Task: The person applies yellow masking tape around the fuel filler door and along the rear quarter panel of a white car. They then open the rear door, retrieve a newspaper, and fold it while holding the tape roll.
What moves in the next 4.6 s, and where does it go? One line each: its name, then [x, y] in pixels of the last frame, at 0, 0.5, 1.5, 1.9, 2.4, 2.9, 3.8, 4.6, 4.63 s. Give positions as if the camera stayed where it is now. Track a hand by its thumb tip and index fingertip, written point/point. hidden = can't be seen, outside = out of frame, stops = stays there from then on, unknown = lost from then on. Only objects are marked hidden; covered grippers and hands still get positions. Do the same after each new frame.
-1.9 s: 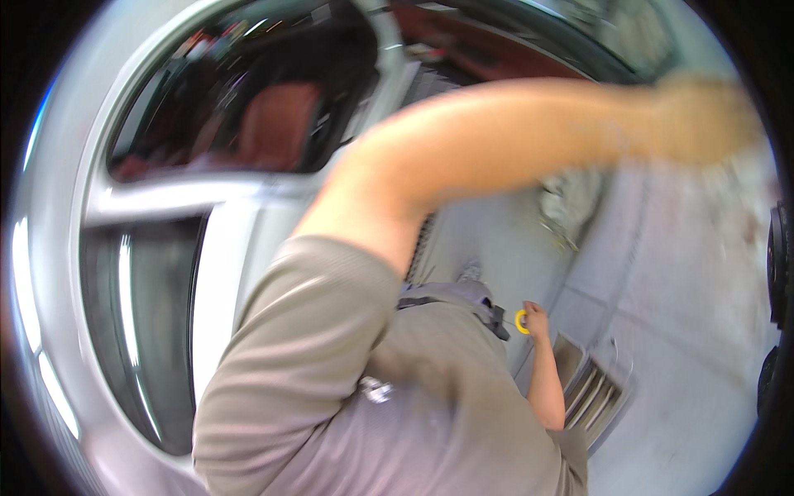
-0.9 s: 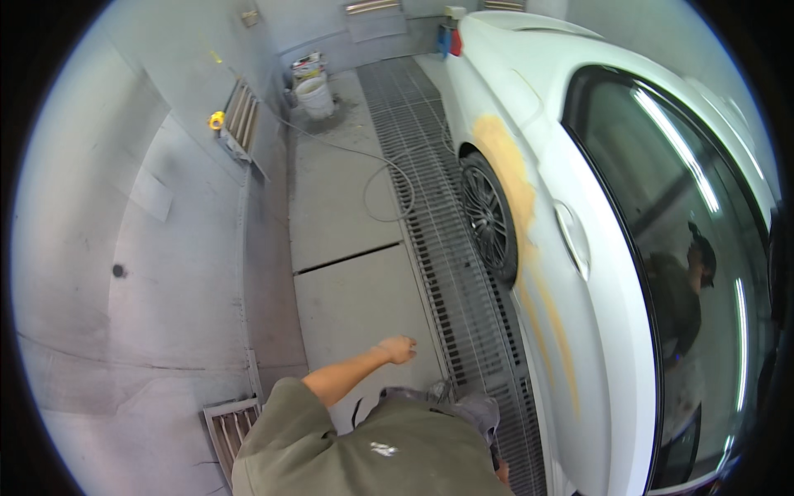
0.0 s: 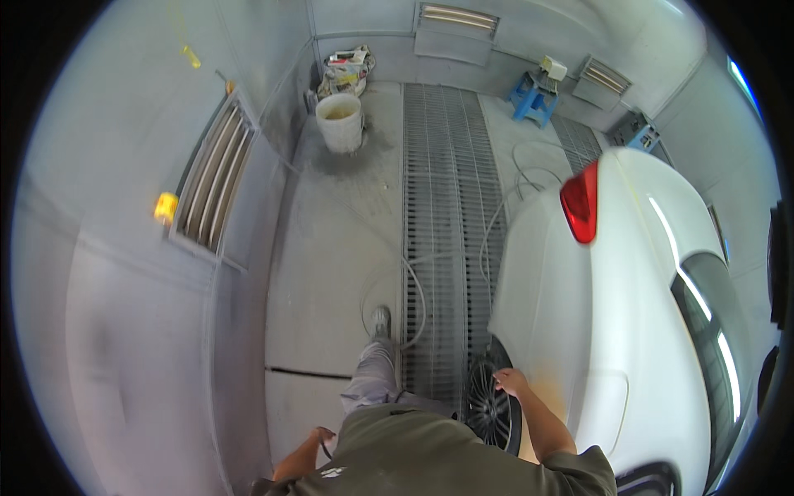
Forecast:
yellow masking tape roll: hidden hidden [420, 61] [360, 58] [353, 62] [360, 61] [376, 58] hidden hidden
folded newspaper with red front page: [346, 60] [346, 60] [346, 60] [346, 60] [345, 62] [338, 56] [374, 38] [352, 105] [349, 105]
left hand: [337, 426]/[334, 425] [342, 181]/[339, 184] [366, 84]/[364, 86] [364, 75]/[357, 80] [353, 76]/[349, 85] [348, 71]/[347, 75] [380, 56]/[379, 59] [433, 143]/[441, 159] [434, 145]/[447, 162]
right hand: [490, 380]/[490, 379] [477, 291]/[476, 297] [418, 67]/[417, 67] [362, 67]/[357, 63] [354, 68]/[353, 66] [358, 57]/[357, 58] [368, 59]/[368, 65] [352, 125]/[355, 135] [349, 129]/[352, 140]

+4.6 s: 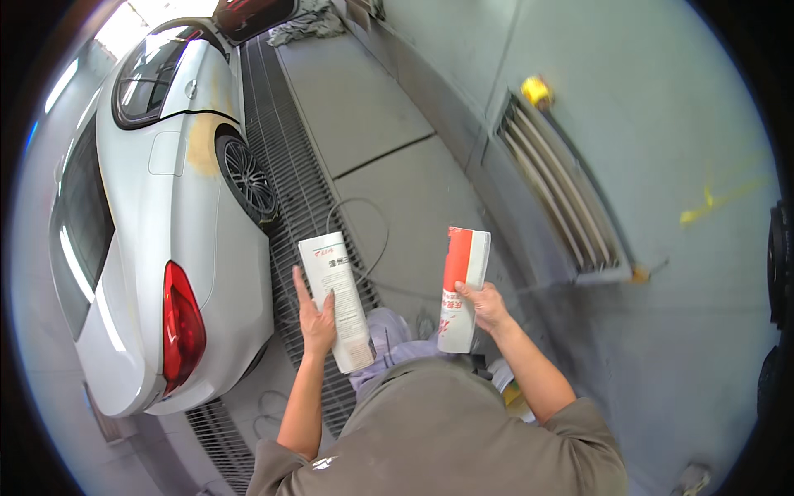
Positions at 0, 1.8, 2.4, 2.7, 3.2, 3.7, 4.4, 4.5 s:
folded newspaper with red front page: [463, 290] outside outside stops
white newspaper with blue print: [336, 303] [306, 14] outside outside outside outside outside outside
left hand: [331, 298]/[308, 275] [307, 12]/[307, 14] outside outside/[278, 1] outside/[272, 1] [286, 32]/[288, 36] outside outside
right hand: [459, 288]/[452, 286] outside outside outside outside outside outside outside

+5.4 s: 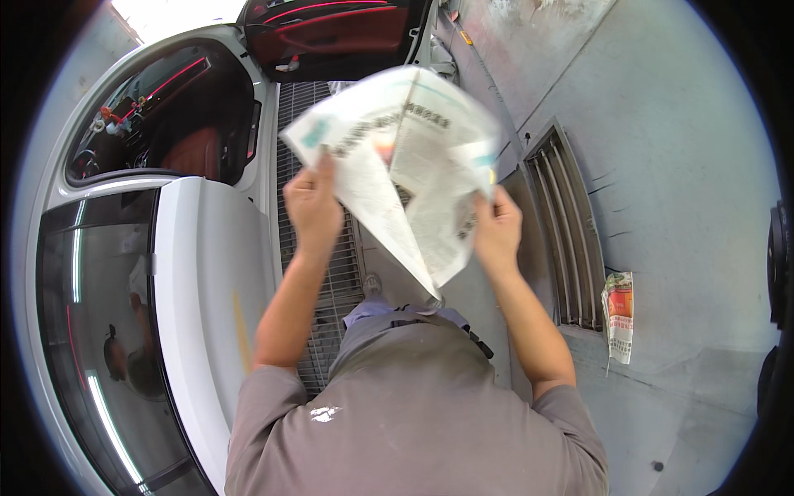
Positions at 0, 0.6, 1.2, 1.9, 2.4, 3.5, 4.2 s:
yellow masking tape roll: hidden hidden [616, 247] [517, 206] [459, 171] [476, 289] [496, 305]
white newspaper with blue print: [399, 167] [414, 161] [470, 173] [444, 193] [387, 233] [450, 301] [427, 304]
left hand: [320, 154]/[344, 169] [196, 119]/[206, 122] [223, 157]/[240, 140] [358, 156]/[379, 145] [264, 293]/[290, 257] [424, 309]/[416, 302] [373, 328]/[355, 318]
right hand: [477, 196]/[469, 187] [600, 185]/[593, 182] [566, 263]/[580, 252] [476, 248]/[490, 208] [443, 204]/[445, 199] [464, 311]/[474, 305] [491, 329]/[497, 320]

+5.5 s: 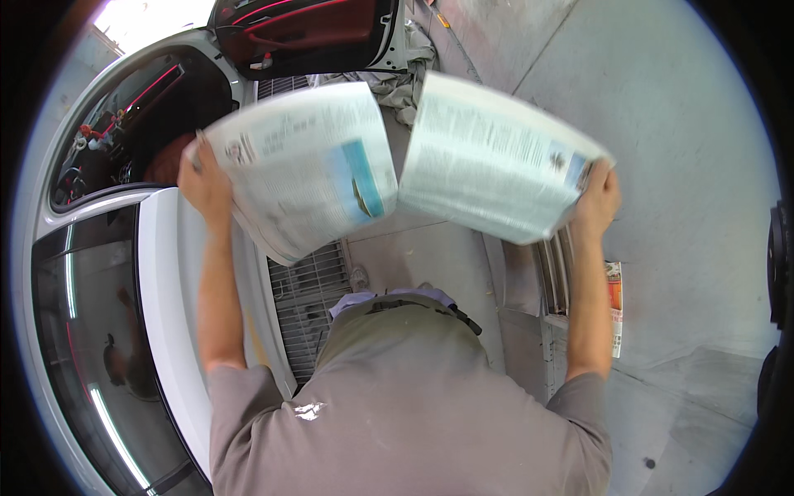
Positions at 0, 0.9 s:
left hand: [195, 132]/[195, 132] [215, 149]/[216, 145]
right hand: [603, 156]/[592, 157] [556, 194]/[542, 180]

